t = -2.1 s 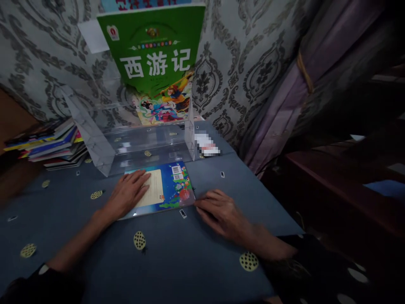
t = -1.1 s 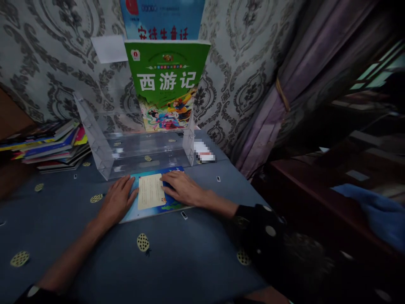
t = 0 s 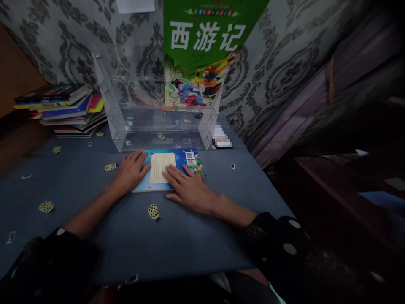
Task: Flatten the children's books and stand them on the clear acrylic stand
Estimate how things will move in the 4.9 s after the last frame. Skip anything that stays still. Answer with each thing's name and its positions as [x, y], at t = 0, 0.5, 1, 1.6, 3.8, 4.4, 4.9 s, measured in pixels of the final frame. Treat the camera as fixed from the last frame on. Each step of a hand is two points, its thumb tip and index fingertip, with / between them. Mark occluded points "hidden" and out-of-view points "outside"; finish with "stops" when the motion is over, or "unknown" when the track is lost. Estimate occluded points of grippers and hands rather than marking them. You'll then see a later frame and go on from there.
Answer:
blue children's book with carp cover: [167, 169] [169, 170] [168, 169] [168, 178] [171, 196] [200, 182] [181, 193]
left hand: [148, 163]/[147, 154] [146, 162]/[148, 154] [146, 162]/[147, 154] [147, 169]/[147, 160] [143, 194]/[150, 186] [157, 168]/[156, 164] [166, 155]/[165, 154]
right hand: [164, 196]/[161, 175] [147, 217]/[140, 192] [180, 200]/[182, 173] [184, 217]/[188, 183] unknown

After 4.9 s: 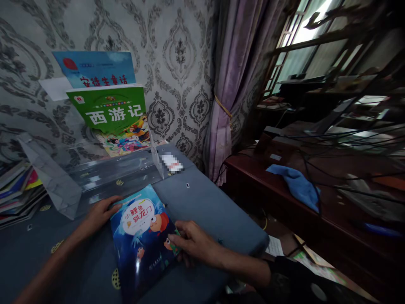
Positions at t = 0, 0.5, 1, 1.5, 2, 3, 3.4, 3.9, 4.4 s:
left hand: [123, 202]/[125, 199] [120, 208]/[122, 201] [125, 215]/[124, 205] [124, 216]/[125, 205] [124, 214]/[126, 204] [149, 196]/[154, 188] stops
right hand: [163, 236]/[170, 241] [159, 236]/[168, 235] [165, 224]/[164, 214] [140, 205]/[138, 193] [147, 200]/[144, 191] [152, 180]/[145, 180] [153, 188]/[145, 187] [155, 194]/[148, 192] [164, 210]/[155, 208]

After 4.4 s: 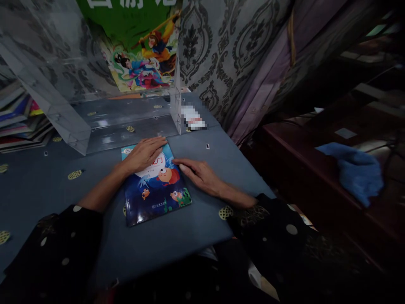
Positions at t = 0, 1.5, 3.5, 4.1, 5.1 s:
blue children's book with carp cover: [155, 180] [152, 181] [154, 181] [153, 173] [122, 155]
left hand: [161, 149]/[168, 143] [172, 237]/[179, 196] [132, 154]/[134, 150] [136, 147]/[149, 145] unknown
right hand: [180, 166]/[169, 162] [195, 216]/[182, 209] [152, 164]/[156, 149] [153, 154]/[153, 142] [159, 156]/[144, 156]

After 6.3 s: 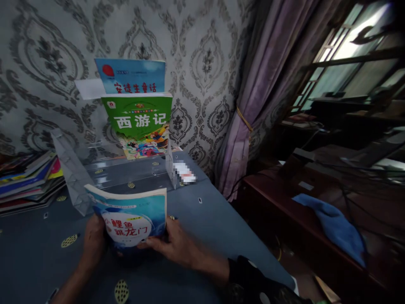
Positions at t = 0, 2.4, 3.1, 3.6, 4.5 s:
blue children's book with carp cover: [131, 223] [140, 117] [141, 116] [143, 120] [144, 128]

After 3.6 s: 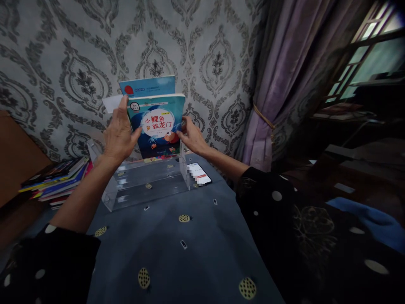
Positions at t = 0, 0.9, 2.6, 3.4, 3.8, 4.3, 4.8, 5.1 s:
left hand: [141, 130]/[127, 97] [143, 143]/[131, 127] [131, 154]/[128, 148] [125, 153]/[120, 147] [98, 148]/[91, 142] [86, 154]/[83, 150] [68, 168]/[67, 169] [79, 171]/[72, 173]
right hand: [177, 133]/[177, 120] [178, 138]/[174, 131] unknown

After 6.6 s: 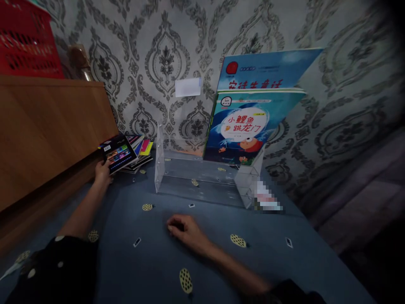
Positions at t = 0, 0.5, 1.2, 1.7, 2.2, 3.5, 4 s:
black book with colorful pictures: [118, 154] [118, 175] [118, 211] [174, 249] [216, 257] [230, 264] [228, 264]
right hand: [168, 228]/[165, 229] [167, 227]/[165, 228] [169, 225]/[166, 226] [191, 230]/[186, 222] [223, 229]/[217, 221] [225, 228]/[220, 213] [238, 221]/[228, 210]

